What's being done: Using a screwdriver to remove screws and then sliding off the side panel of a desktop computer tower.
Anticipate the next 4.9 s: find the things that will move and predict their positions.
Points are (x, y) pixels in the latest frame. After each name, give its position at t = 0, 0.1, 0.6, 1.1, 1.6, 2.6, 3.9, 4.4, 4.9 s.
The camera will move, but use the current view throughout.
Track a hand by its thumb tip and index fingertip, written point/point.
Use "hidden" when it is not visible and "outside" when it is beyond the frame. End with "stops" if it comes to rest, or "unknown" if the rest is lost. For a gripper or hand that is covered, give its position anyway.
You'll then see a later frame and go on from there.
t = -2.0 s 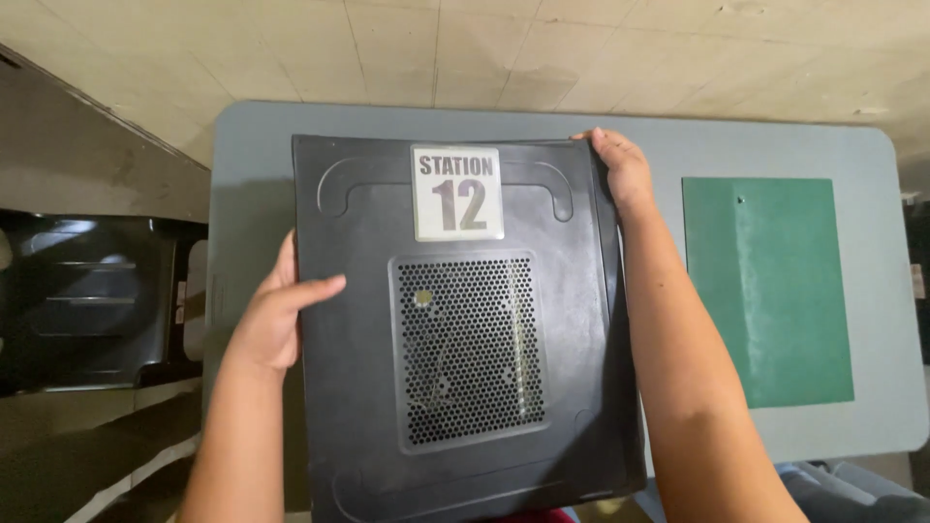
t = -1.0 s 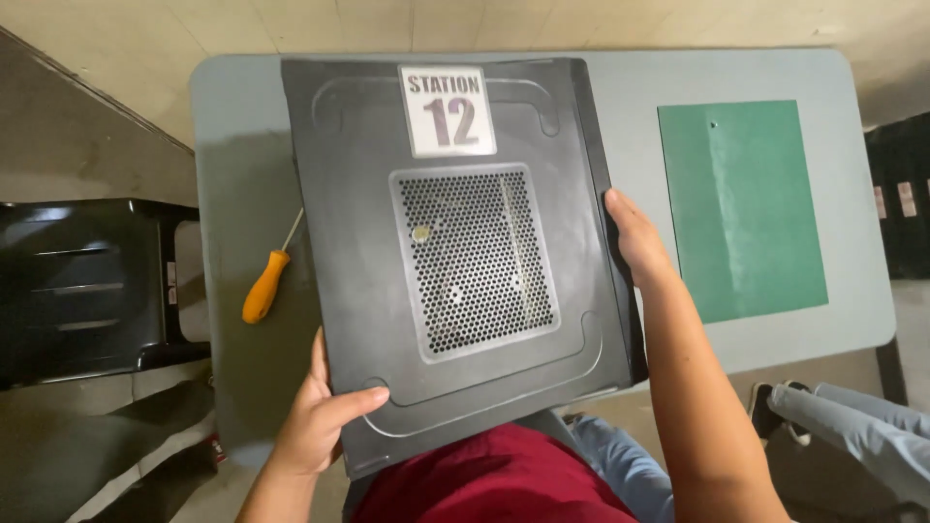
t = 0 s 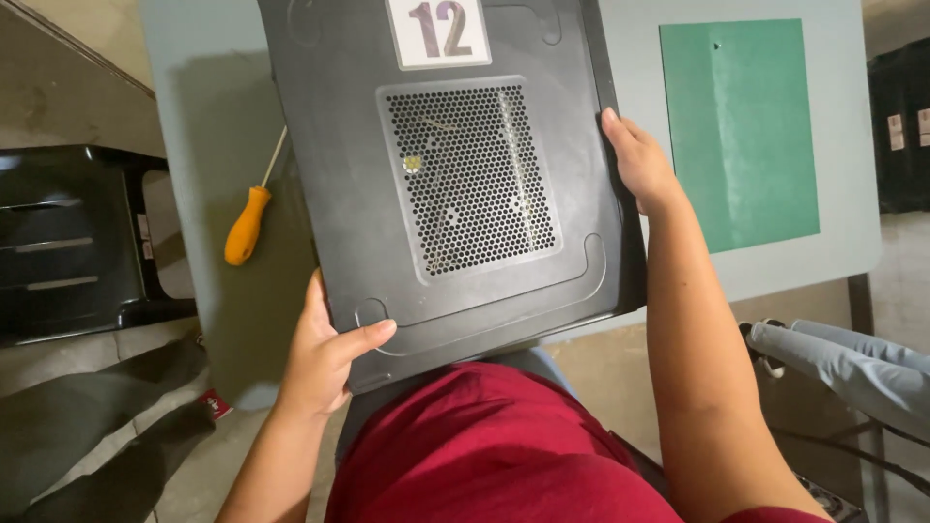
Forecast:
orange-handled screwdriver: (259, 198) (259, 198) (259, 198) (259, 198) (259, 198) (259, 198) (279, 184) (284, 177) (242, 306)
black vented side panel with Station 12 label: (456, 171) (457, 171) (453, 166) (455, 171) (462, 165) (485, 156) (485, 156) (485, 156) (493, 155)
black computer tower: (468, 177) (469, 176) (462, 173) (464, 176) (470, 168) (480, 166) (480, 166) (480, 166) (496, 165)
left hand: (391, 326)/(344, 254) (390, 326)/(344, 255) (383, 325)/(349, 255) (380, 342)/(335, 261) (378, 359)/(319, 254) (336, 356)/(327, 347) (304, 195)/(257, 161) (294, 189)/(290, 186) (260, 342)/(272, 316)
right hand: (602, 107)/(598, 123) (600, 107)/(596, 123) (607, 117)/(591, 127) (608, 115)/(590, 133) (608, 112)/(604, 115) (641, 88)/(643, 113) unknown

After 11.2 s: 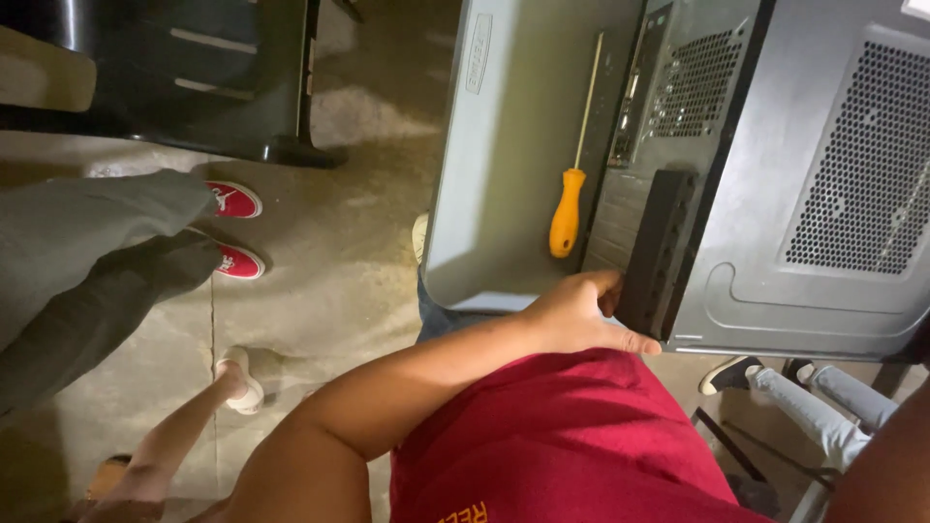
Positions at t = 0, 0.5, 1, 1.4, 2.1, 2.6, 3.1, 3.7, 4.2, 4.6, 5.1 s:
black vented side panel with Station 12 label: (850, 153) (794, 161) (762, 166) (696, 161) (705, 154) (705, 155) (699, 152) (714, 152) (713, 148) (716, 142) (707, 134)
black computer tower: (792, 160) (843, 168) (870, 173) stops
left hand: (656, 352)/(621, 312) (665, 276)/(613, 270) outside outside outside (725, 61)/(688, 52) (706, 105)/(693, 54) (740, 105)/(723, 62) (733, 95)/(718, 46) (767, 91)/(721, 38) (768, 92)/(725, 32)

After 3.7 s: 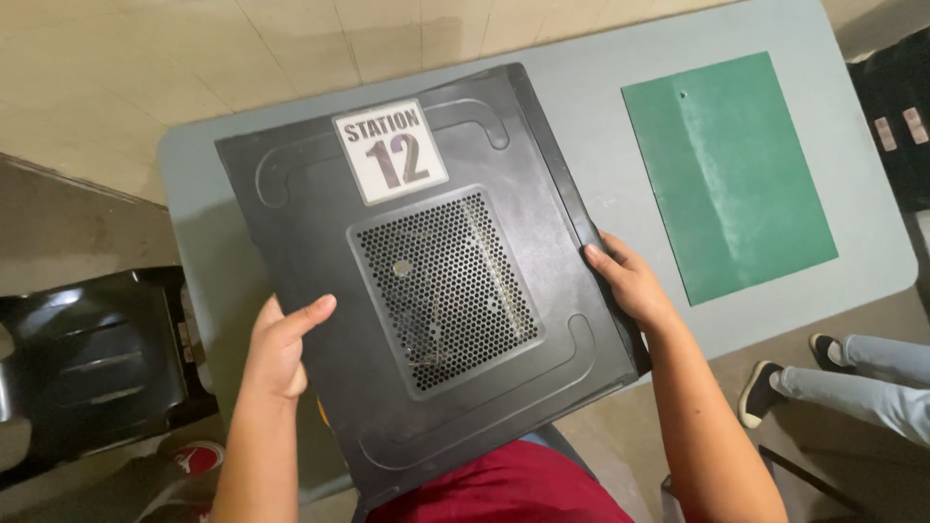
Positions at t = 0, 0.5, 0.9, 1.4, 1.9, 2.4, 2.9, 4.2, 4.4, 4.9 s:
left hand: (328, 296)/(315, 271) (321, 292)/(306, 265) (330, 283)/(308, 258) (331, 283)/(304, 256) (328, 284)/(301, 260) (316, 281)/(295, 262) (324, 294)/(302, 280) (356, 418)/(347, 386) (355, 418)/(342, 394) (357, 420)/(342, 395)
right hand: (575, 244)/(575, 231) (566, 182)/(573, 173) (514, 81)/(521, 63) (510, 75)/(512, 60) (512, 80)/(514, 67) (515, 78)/(518, 63) (519, 76)/(521, 62) (528, 93)/(521, 79) (521, 89)/(514, 100) unknown

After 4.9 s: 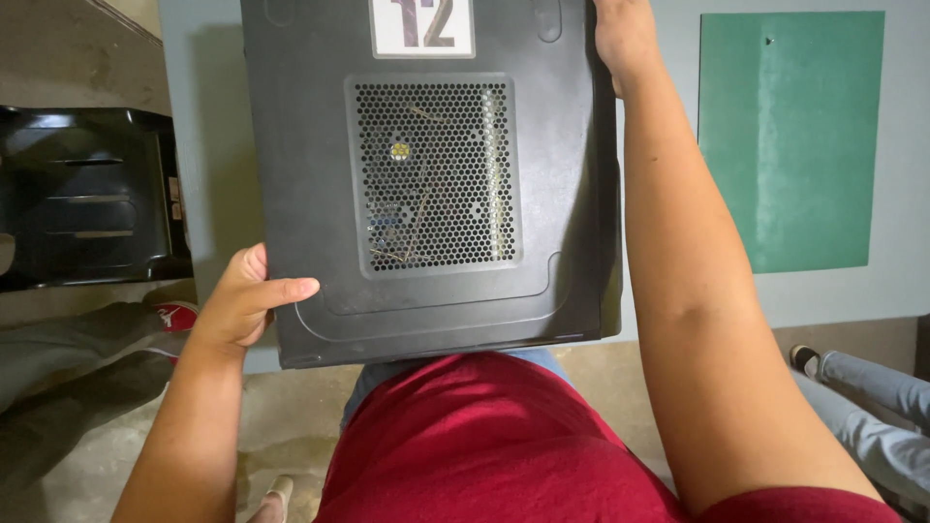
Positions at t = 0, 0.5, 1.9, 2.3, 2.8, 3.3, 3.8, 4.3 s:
black vented side panel with Station 12 label: (427, 166) (424, 165) (425, 144) (412, 139) (394, 140) (407, 148) (409, 159) (457, 158)
left hand: (320, 286)/(311, 258) (317, 278)/(313, 249) (318, 302)/(310, 247) (296, 298)/(287, 242) (240, 167)/(251, 140) (279, 185)/(271, 131) (285, 189)/(274, 136) (319, 167)/(293, 143)

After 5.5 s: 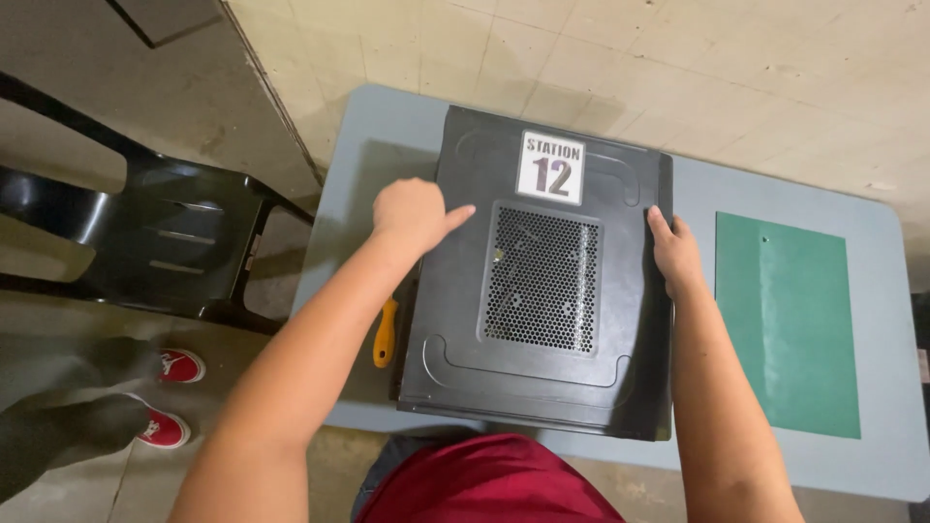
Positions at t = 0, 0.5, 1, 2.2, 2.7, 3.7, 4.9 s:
black vented side panel with Station 12 label: (538, 272) (535, 274) (535, 274) (538, 276) (537, 276) (525, 280) (512, 283)
left hand: (468, 218)/(424, 224) (491, 143)/(452, 112) (480, 138)/(437, 117) (471, 131)/(434, 126) (483, 138)/(437, 109) (498, 135)/(448, 112) (445, 127)/(425, 114)

